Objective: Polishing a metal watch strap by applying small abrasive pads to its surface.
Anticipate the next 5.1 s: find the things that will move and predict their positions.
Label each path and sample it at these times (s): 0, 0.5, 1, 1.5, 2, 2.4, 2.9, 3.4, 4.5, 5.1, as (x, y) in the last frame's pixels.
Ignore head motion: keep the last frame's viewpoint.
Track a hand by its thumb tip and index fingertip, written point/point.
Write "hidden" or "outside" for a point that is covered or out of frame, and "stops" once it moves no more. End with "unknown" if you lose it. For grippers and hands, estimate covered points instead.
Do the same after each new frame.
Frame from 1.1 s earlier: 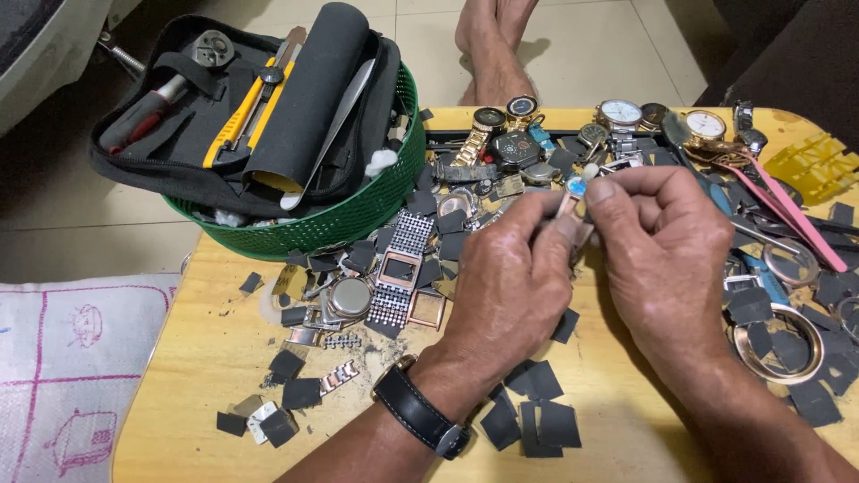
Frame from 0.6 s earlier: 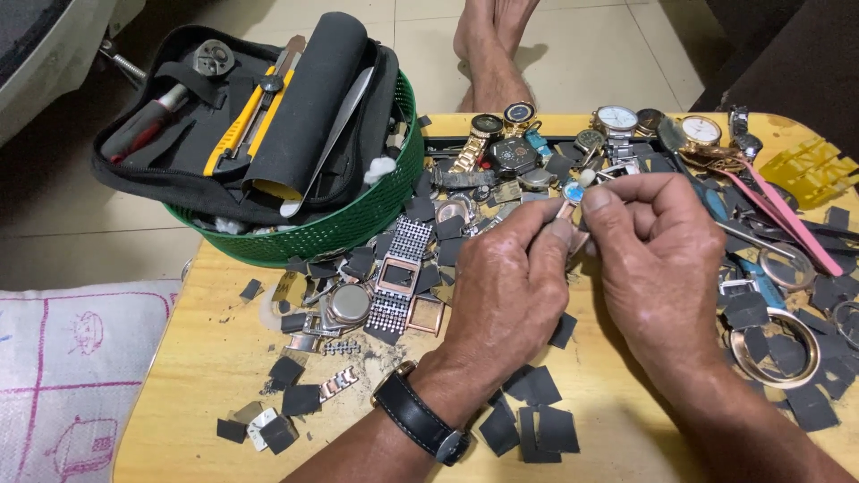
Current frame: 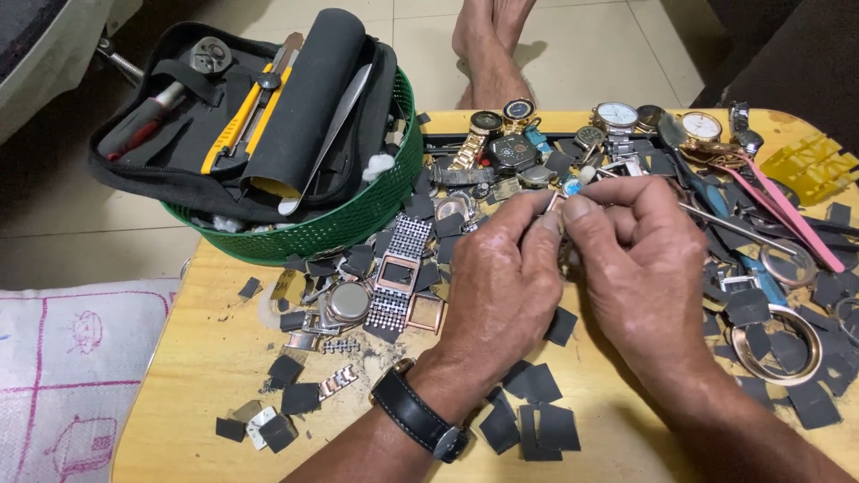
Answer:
left hand: (551, 225)/(562, 201) (551, 225)/(567, 210) (551, 228)/(567, 207) (552, 227)/(567, 208) (553, 226)/(565, 203) (551, 226)/(564, 205) (554, 230)/(568, 212) (556, 228)/(572, 212) (560, 222)/(569, 220) (555, 218)/(566, 229)
right hand: (573, 211)/(581, 200) (586, 198)/(593, 192) (582, 210)/(588, 200) (575, 215)/(580, 206) (578, 215)/(581, 197) (578, 211)/(582, 199) (583, 211)/(586, 202) (584, 207)/(585, 208) (586, 200)/(587, 217) (586, 207)/(586, 216)

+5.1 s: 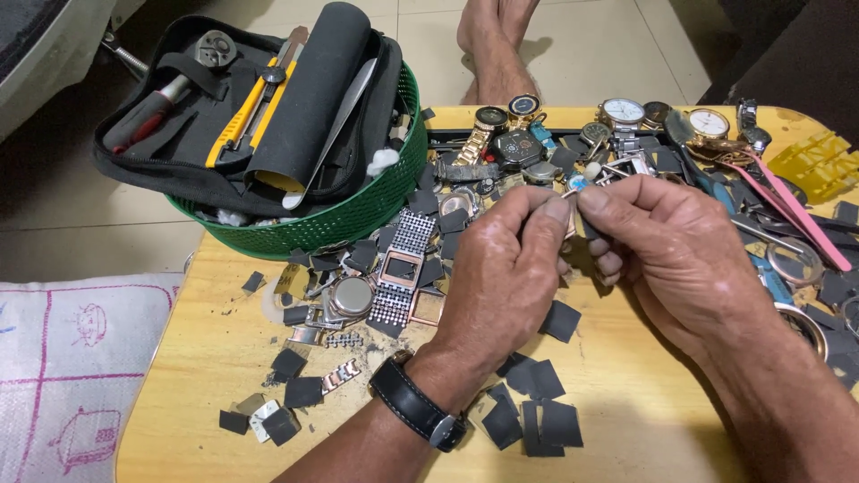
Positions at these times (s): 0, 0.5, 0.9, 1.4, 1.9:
right hand: (594, 202)/(593, 212) (605, 201)/(585, 185) (594, 212)/(591, 186) (589, 218)/(608, 180) (595, 213)/(627, 170)

